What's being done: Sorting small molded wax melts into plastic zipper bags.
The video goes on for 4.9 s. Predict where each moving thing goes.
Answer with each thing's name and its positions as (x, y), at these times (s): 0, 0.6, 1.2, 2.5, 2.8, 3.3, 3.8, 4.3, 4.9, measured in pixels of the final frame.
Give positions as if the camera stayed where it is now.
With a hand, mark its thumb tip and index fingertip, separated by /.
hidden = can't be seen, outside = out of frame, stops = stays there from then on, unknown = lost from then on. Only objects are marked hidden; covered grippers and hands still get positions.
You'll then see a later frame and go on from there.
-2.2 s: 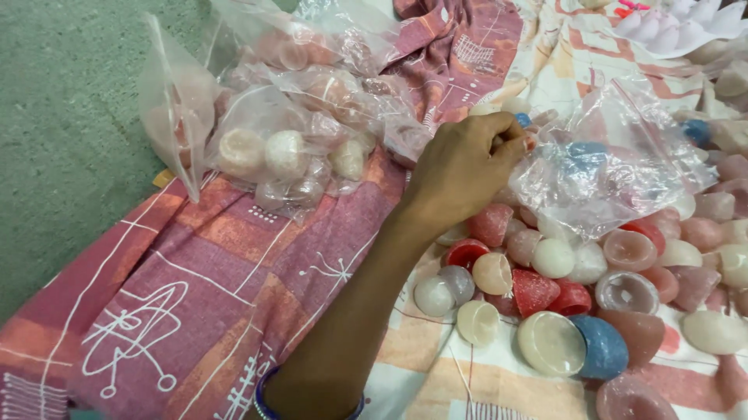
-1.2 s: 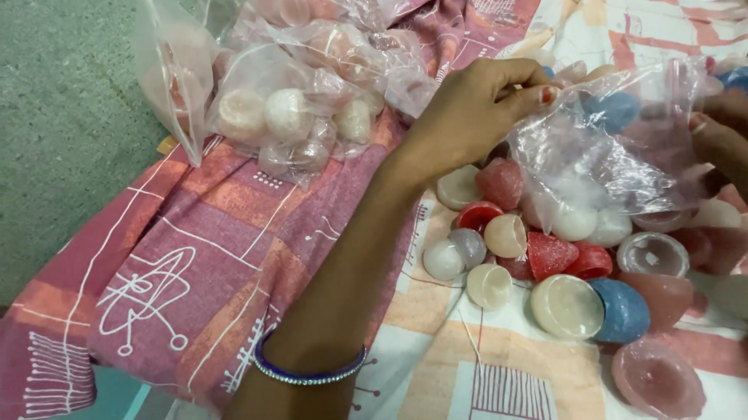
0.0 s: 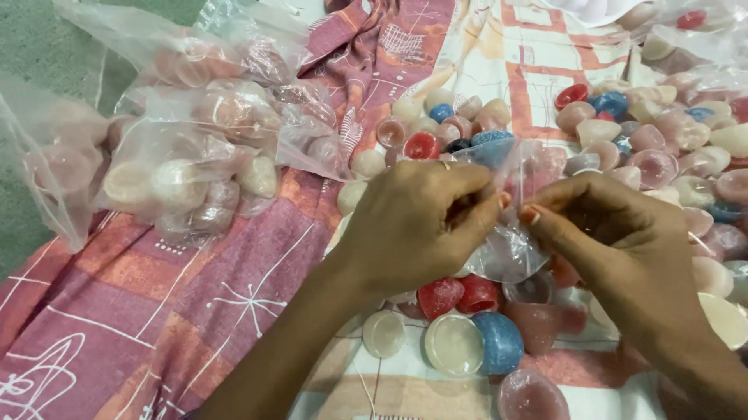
clear plastic zipper bag: (512, 210) (492, 186) (507, 180) (515, 193) (521, 146) (505, 259) (499, 254) (477, 248) (484, 209)
left hand: (500, 209)/(475, 215) (504, 218)/(456, 235) (555, 256)/(520, 226) (490, 262)/(530, 122) (399, 164)/(423, 35) (535, 355)/(595, 166) (503, 323)/(556, 184) (466, 326)/(501, 174) (499, 279)/(495, 146)
right hand: (538, 220)/(534, 213) (527, 268)/(517, 229) (516, 302)/(508, 259) (525, 250)/(513, 214) (559, 208)/(524, 156) (511, 300)/(493, 273) (524, 290)/(503, 258) (577, 297)/(557, 275) (578, 257)/(544, 219)

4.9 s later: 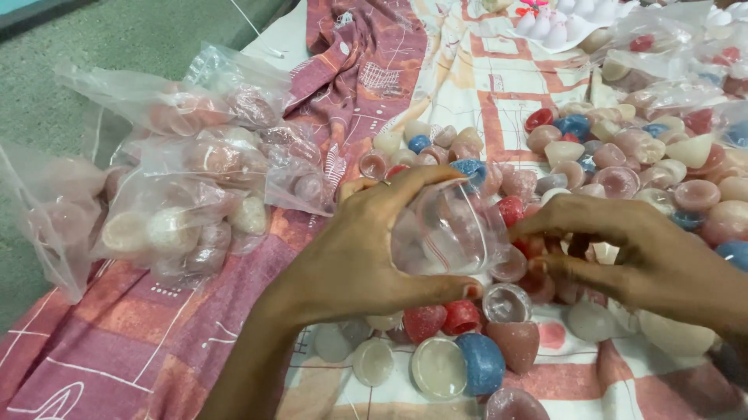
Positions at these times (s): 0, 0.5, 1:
clear plastic zipper bag: (450, 233) (457, 238) (479, 259)
left hand: (467, 300)/(457, 174) (479, 308)/(465, 183) (504, 327)/(490, 199)
right hand: (548, 271)/(514, 237) (528, 289)/(505, 249) (521, 261)/(530, 182)

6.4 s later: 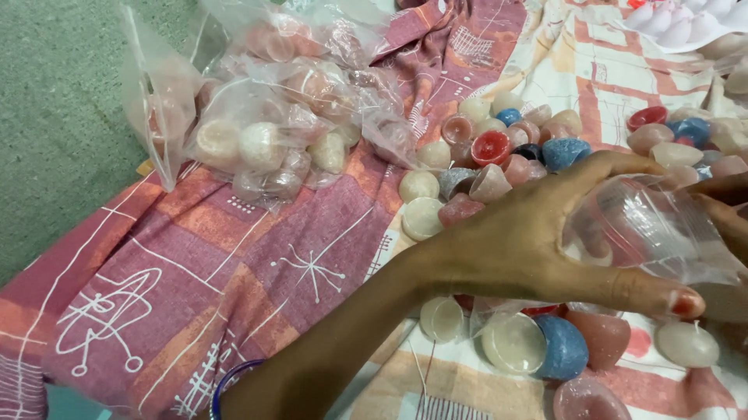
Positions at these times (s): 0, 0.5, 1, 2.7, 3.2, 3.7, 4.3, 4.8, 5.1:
clear plastic zipper bag: (637, 239) (645, 233) (642, 237) (593, 274) (596, 288) (601, 300) (578, 291) (583, 293) (607, 287)
pink wax melt with wick: hidden hidden hidden hidden hidden (667, 256) (617, 262) (615, 283) hidden
left hand: (655, 316)/(649, 189) (650, 318)/(642, 189) (682, 328)/(651, 174) (614, 190)/(634, 199) (603, 215)/(629, 219) (630, 257)/(637, 230) (637, 213)/(590, 221) (570, 227)/(561, 224) (596, 224)/(600, 217)

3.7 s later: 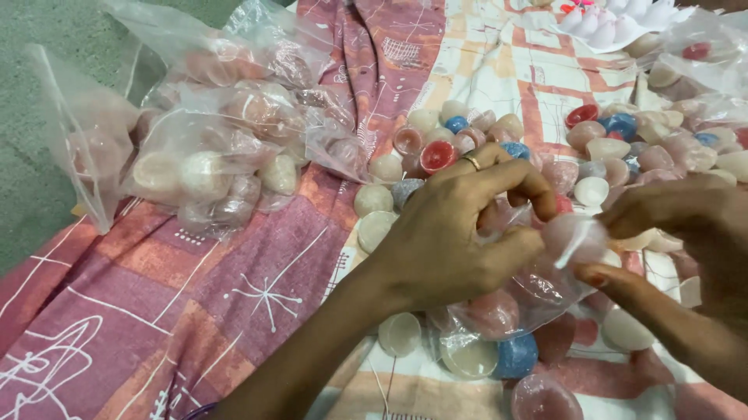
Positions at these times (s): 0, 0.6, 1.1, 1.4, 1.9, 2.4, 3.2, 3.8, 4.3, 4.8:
clear plastic zipper bag: (514, 286) (501, 279) (508, 281) (522, 273) (550, 276) (543, 254) (553, 237) (554, 240) (555, 245) (550, 252)
pink wax melt with wick: (574, 240) (526, 250) (533, 269) hidden hidden hidden hidden hidden hidden hidden
left hand: (532, 244)/(538, 219) (533, 205)/(504, 215) (485, 222)/(480, 220) (496, 218)/(500, 211) (502, 198)/(522, 201) (543, 207)/(529, 200) (513, 194)/(507, 180) (526, 210)/(522, 191) (519, 196)/(502, 175) (535, 221)/(520, 197)
right hand: (585, 278)/(605, 230) (574, 308)/(552, 269) (572, 271)/(566, 222) (580, 273)/(580, 249) (638, 233)/(647, 210) (617, 218)/(631, 168) (647, 183)/(641, 188) (632, 190)/(622, 194) (627, 207)/(622, 198) (607, 213)/(614, 215)

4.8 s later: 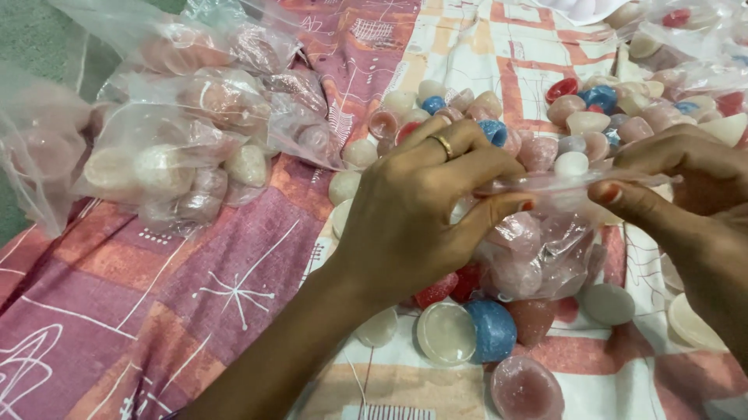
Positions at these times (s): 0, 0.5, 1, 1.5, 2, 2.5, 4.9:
clear plastic zipper bag: (543, 237) (544, 243) (499, 179) (229, 60) (266, 121) stops
left hand: (526, 206)/(509, 181) (544, 220)/(535, 191) (450, 120)/(461, 122) (261, 67)/(201, 55) (462, 171)/(447, 134) (472, 203)/(467, 188) (447, 185)/(446, 178)
right hand: (601, 194)/(608, 195) (591, 209)/(590, 199) (638, 154)/(636, 131) (655, 136)/(661, 112) (572, 188)/(565, 144) (526, 261)/(515, 193) unknown

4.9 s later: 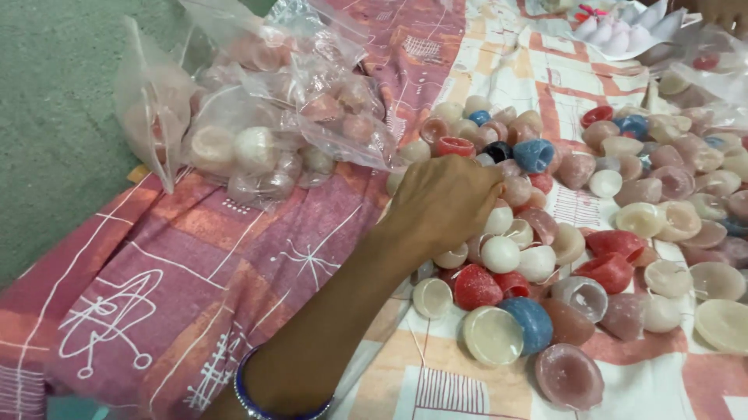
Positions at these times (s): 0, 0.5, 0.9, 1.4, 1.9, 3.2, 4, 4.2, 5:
clear plastic zipper bag: hidden hidden hidden (472, 70) (580, 183) (564, 160) (498, 157) (487, 186) (554, 258)
left hand: (498, 190)/(495, 185) (506, 170)/(491, 169) (584, 184)/(553, 180) (434, 69)/(411, 77) (592, 223)/(607, 206) (590, 220)/(621, 187) (607, 265)/(707, 260) (642, 299)/(721, 291) (573, 341)/(666, 207)

